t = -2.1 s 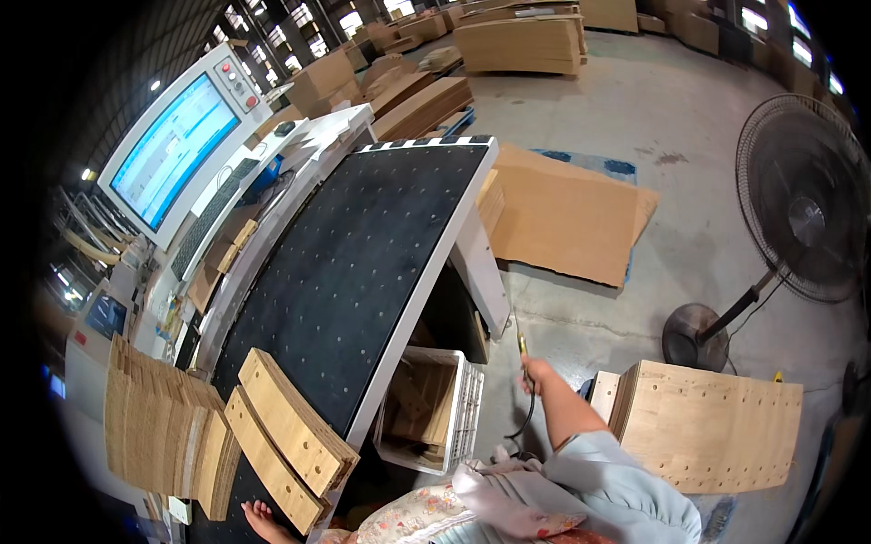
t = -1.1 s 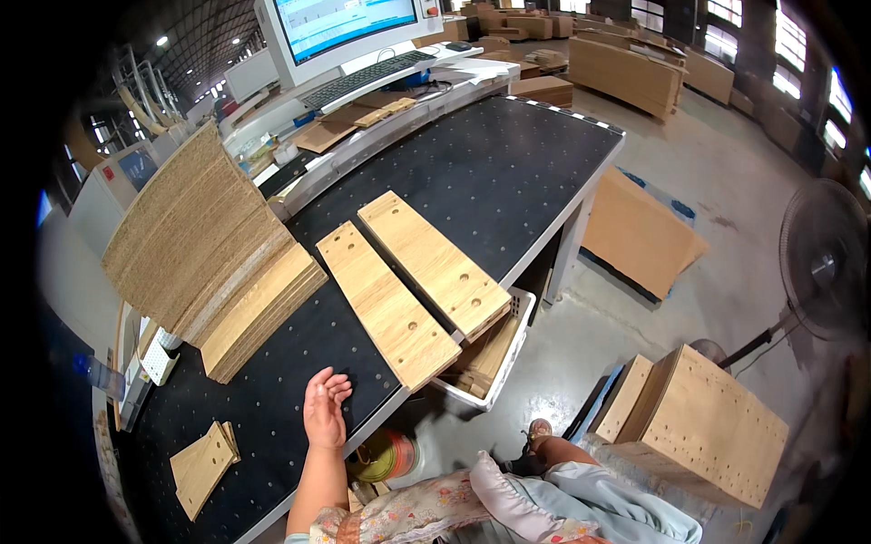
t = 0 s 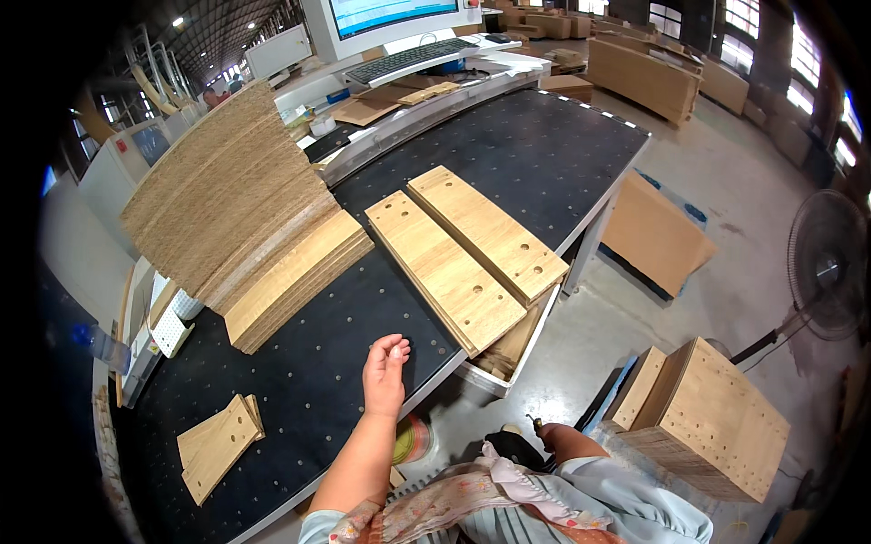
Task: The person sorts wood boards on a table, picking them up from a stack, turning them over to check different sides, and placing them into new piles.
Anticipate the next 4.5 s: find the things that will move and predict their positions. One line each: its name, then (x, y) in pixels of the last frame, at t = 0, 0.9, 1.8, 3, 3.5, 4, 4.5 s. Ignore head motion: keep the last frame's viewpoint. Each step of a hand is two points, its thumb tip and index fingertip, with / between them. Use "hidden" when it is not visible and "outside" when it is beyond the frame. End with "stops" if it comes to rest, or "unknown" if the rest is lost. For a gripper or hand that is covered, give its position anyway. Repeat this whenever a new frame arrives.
air blow gun with coiled hose: (536, 424) (508, 415) (497, 399) (460, 417) outside outside outside
left hand: (396, 348)/(399, 337) (396, 350)/(399, 338) (382, 360)/(381, 347) (471, 436)/(462, 423) (420, 520)/(398, 511) outside outside
right hand: (537, 444)/(540, 441) (515, 421)/(522, 425) (506, 406)/(512, 406) (492, 434)/(487, 436) (426, 518)/(420, 520) outside (407, 435)/(415, 431)

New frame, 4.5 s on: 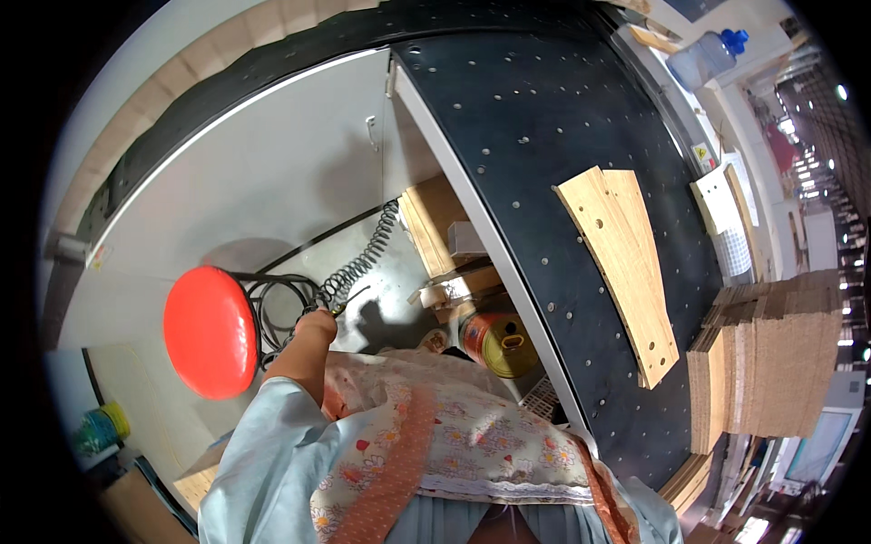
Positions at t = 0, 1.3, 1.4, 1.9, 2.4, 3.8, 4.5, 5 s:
air blow gun with coiled hose: (331, 310) (357, 86) (366, 86) (402, 102) stops
pair of drilled wood boards: (623, 269) (623, 269) (623, 269) (623, 269) (623, 269) (630, 288) (639, 289) (731, 320)
plain wood board: (716, 385) (716, 385) (716, 385) (716, 385) (716, 385) (711, 397) (698, 404) (750, 264)
plain wood board: hidden hidden hidden hidden hidden (709, 400) (695, 409) (751, 277)
left hand: (327, 319)/(323, 316) (360, 156)/(360, 147) (369, 150)/(368, 143) (363, 243)/(361, 248) (510, 220)/(555, 208) (579, 248)/(632, 249) (584, 249)/(634, 245) (721, 298)/(741, 253)
right hand: (535, 411)/(532, 412) (508, 396)/(505, 395) (502, 392)/(499, 391) (466, 402)/(466, 394) (640, 406)/(650, 401) (688, 349)/(704, 352) (689, 384)/(689, 380) (642, 295)/(676, 312)

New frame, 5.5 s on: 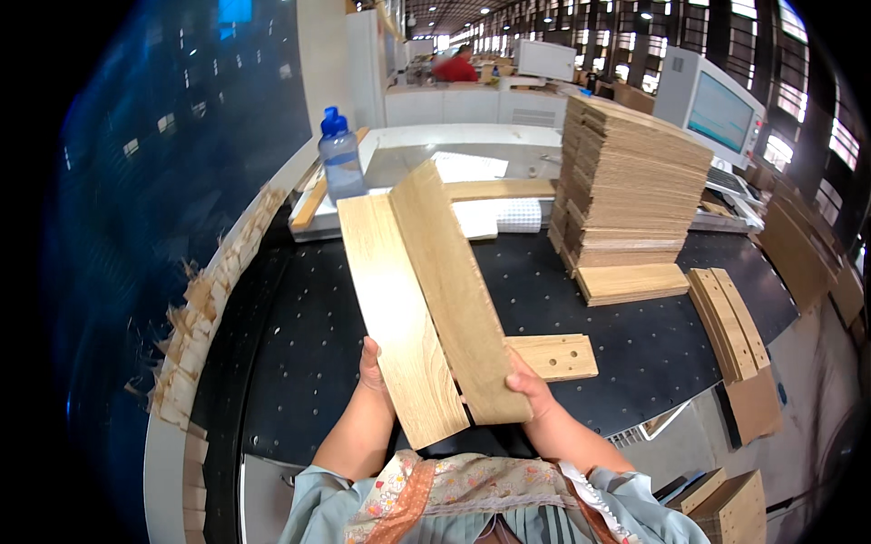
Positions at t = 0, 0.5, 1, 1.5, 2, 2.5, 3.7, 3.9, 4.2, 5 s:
plain wood board: (395, 320) (392, 317) (407, 316) (396, 296) (400, 296) (379, 294) (359, 274) (348, 265) (379, 279) (403, 286)
plain wood board: (460, 292) (465, 292) (475, 292) (482, 277) (467, 278) (378, 283) (390, 274) (395, 274) (436, 278) (460, 280)
left hand: (367, 340)/(425, 310) (338, 330)/(419, 299) (350, 298)/(439, 289) (365, 354)/(445, 315) (393, 358)/(448, 312) (391, 363)/(424, 288) (404, 357)/(437, 293) (407, 373)/(436, 295) (402, 368)/(443, 295) (412, 368)/(443, 298)
right hand: (504, 381)/(479, 341) (536, 369)/(473, 338) (537, 332)/(475, 319) (548, 381)/(483, 338) (522, 405)/(495, 353) (446, 418)/(443, 368) (430, 407)/(455, 326) (439, 409)/(461, 336) (469, 418)/(477, 341) (498, 414)/(481, 337)

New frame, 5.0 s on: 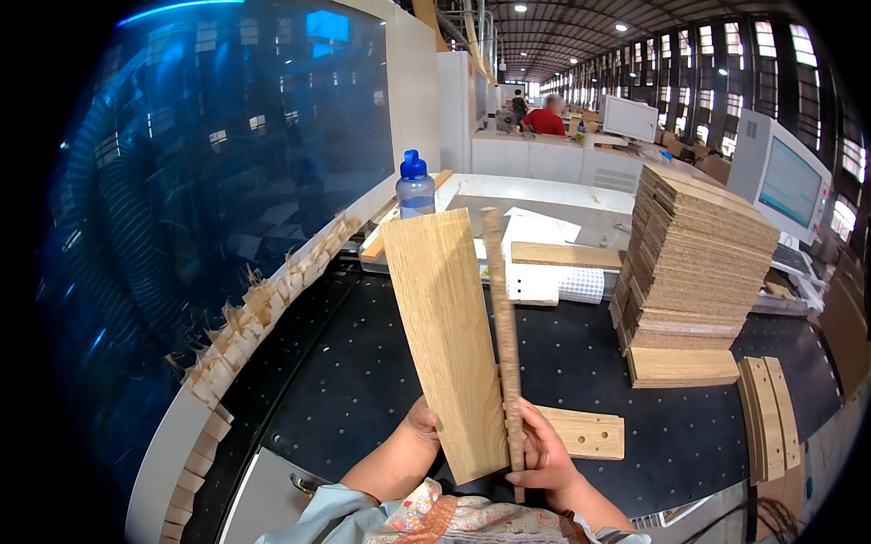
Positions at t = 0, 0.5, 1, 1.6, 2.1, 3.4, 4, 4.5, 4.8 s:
plain wood board: (446, 345) (510, 350) (564, 354) (539, 358) (515, 384) (415, 369) (424, 385) (442, 380) (441, 374)
plain wood board: (506, 347) (536, 350) hidden hidden hidden (564, 355) (551, 364) (537, 354) (506, 352)
left hand: (438, 420)/(486, 360) (476, 386)/(489, 350) (500, 442)/(517, 379) (485, 375)/(521, 332) (448, 370)/(516, 337) (407, 393)/(422, 360) (386, 374)/(441, 362) (403, 349)/(459, 347) (407, 349)/(463, 348)
right hand: (509, 479)/(514, 404) (524, 452)/(515, 392) (588, 456)/(530, 400) (601, 435)/(527, 400) (585, 430)/(517, 404) (610, 459)/(539, 403) (618, 419)/(538, 386) (595, 396)/(527, 368) (513, 414)/(511, 371)

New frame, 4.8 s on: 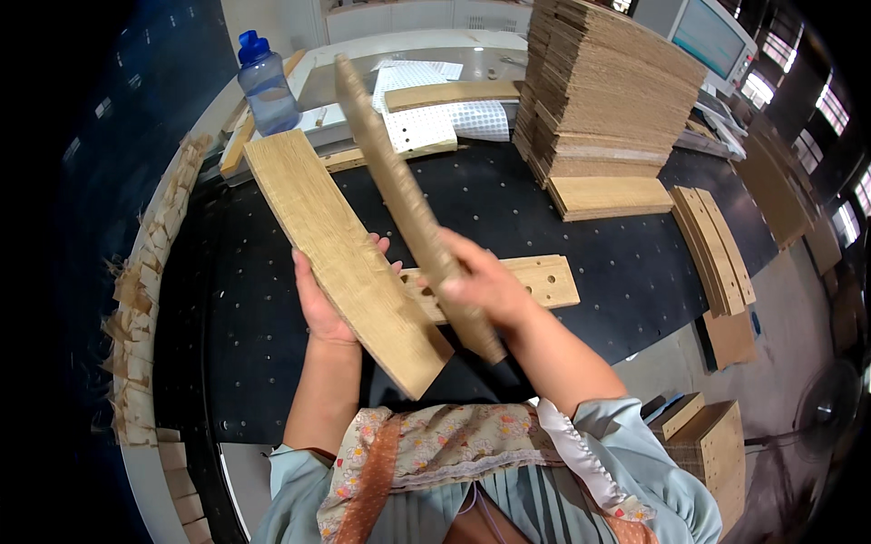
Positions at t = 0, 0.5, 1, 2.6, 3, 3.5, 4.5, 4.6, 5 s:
plain wood board: (340, 265) (292, 277) (255, 283) (240, 222) (295, 207) (268, 183) (251, 184) (253, 184) (260, 186)
plain wood board: (408, 211) (289, 263) (254, 272) (230, 209) (289, 194) (261, 174) (244, 176) (247, 177) (255, 179)
pair of drilled wood boards: (357, 158) (357, 158) (370, 156) (434, 238) (452, 243) stops
left hand: (291, 252)/(356, 224) (260, 280)/(312, 241) (227, 305)/(260, 258) (269, 230)/(304, 207) (316, 246)/(329, 195) (293, 190)/(297, 189) (282, 176)/(277, 177) stops
right hand: (443, 287)/(422, 232) (382, 281)/(377, 243) (408, 169)/(420, 148) (498, 229)/(501, 172) (600, 371)/(624, 350) (605, 366)/(619, 352) stops

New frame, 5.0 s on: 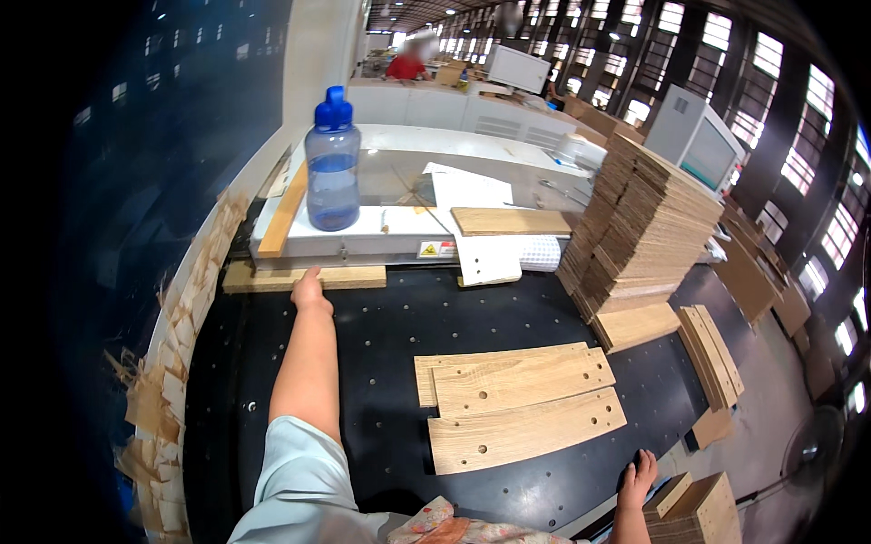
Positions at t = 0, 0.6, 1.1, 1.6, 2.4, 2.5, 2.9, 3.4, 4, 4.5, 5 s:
pair of drilled wood boards: (528, 431) (528, 431) (528, 431) (551, 440) (574, 468) stops
plain wood board: (305, 283) (312, 284) (327, 299) stops
plain wood board: (305, 276) (313, 275) (329, 292) stops
pair of drilled wood boards: (517, 378) (517, 378) (529, 368) (540, 396) (530, 425) stops
plain wood board: (638, 324) (638, 324) (638, 324) (638, 324) (638, 322) (637, 323) (642, 335) (633, 326) (643, 338) (541, 339) (547, 389)
plain wood board: hidden hidden hidden hidden (643, 331) (642, 332) (650, 344) (639, 336) (654, 348) (550, 329) (591, 341)
left hand: (316, 265)/(311, 274) (304, 263)/(297, 269) (497, 373)/(485, 338) (498, 391)/(485, 381) (509, 426)/(498, 415) (509, 425)/(498, 414) (512, 424)/(501, 414) (508, 420)/(496, 411) (530, 397)/(505, 368) (563, 393)/(535, 353) (517, 425)/(536, 377)
right hand: (632, 467)/(642, 453) (620, 466)/(632, 451) (618, 459)/(631, 436) (575, 461)/(575, 438) (594, 349)/(607, 323) (595, 352)/(606, 326) (637, 363)/(648, 349) (627, 336)/(621, 338) (636, 382)/(635, 376) (567, 449)/(574, 390) (628, 425)/(581, 405)

